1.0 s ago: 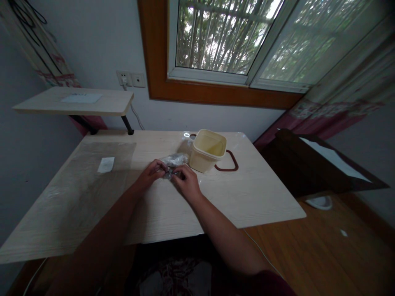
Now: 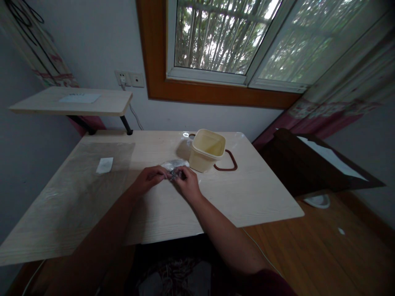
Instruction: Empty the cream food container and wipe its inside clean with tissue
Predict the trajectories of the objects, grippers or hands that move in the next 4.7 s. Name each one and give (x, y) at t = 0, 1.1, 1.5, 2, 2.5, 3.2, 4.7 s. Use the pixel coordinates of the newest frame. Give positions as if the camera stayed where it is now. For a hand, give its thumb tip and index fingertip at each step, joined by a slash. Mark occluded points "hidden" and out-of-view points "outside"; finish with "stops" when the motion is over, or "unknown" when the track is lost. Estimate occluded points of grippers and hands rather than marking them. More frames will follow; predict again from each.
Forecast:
left hand: (165, 177)/(168, 179) (167, 177)/(170, 174) (166, 176)/(169, 174) (166, 178)/(169, 176) (166, 173)/(168, 172) (165, 177)/(167, 176) (164, 168)/(163, 168)

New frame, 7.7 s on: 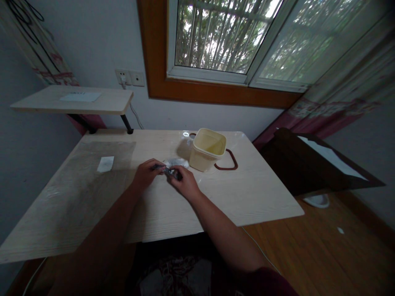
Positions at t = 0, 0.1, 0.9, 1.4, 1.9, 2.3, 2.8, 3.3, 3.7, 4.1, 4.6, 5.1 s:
left hand: (165, 168)/(165, 168) (163, 165)/(163, 166) (153, 159)/(154, 162) (148, 158)/(151, 155) (164, 172)/(167, 167) (165, 170)/(163, 171) (166, 172)/(165, 175) (163, 173)/(160, 177) (160, 171)/(157, 177) (157, 169)/(155, 175) (155, 166)/(153, 172) (154, 163)/(153, 170)

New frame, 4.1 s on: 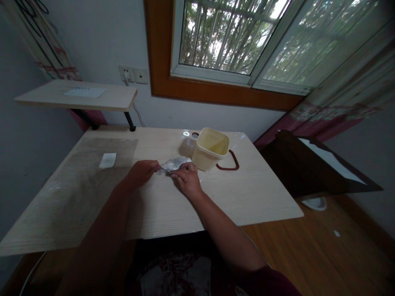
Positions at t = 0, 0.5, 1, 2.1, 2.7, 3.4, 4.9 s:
left hand: (159, 167)/(157, 173) (158, 164)/(156, 170) (157, 161)/(156, 168) (154, 159)/(157, 155) (169, 170)/(172, 168) (166, 170)/(160, 174) (158, 162)/(154, 167)

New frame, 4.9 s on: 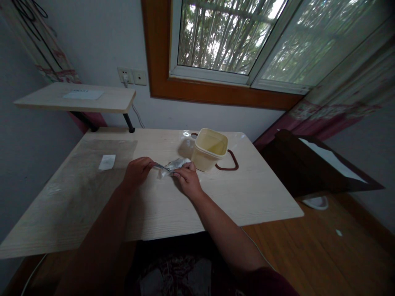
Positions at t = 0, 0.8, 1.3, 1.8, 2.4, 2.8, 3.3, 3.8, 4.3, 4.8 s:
left hand: (156, 163)/(154, 168) (151, 162)/(152, 155) (167, 171)/(169, 171) (168, 173)/(164, 176) (164, 173)/(163, 177) (160, 168)/(159, 173) (151, 160)/(152, 164) (145, 158)/(147, 161) (146, 159)/(149, 162) (162, 166)/(165, 165)

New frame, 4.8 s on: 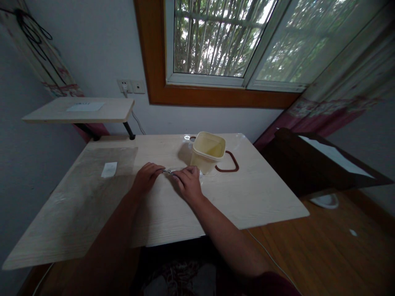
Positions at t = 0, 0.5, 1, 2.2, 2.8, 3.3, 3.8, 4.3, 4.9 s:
left hand: (162, 171)/(165, 170) (167, 176)/(169, 176) (168, 177)/(169, 178) (162, 174)/(163, 176) (160, 172)/(160, 175) (157, 170)/(157, 173) (153, 167)/(155, 163) (170, 177)/(167, 178) (166, 178)/(162, 180)

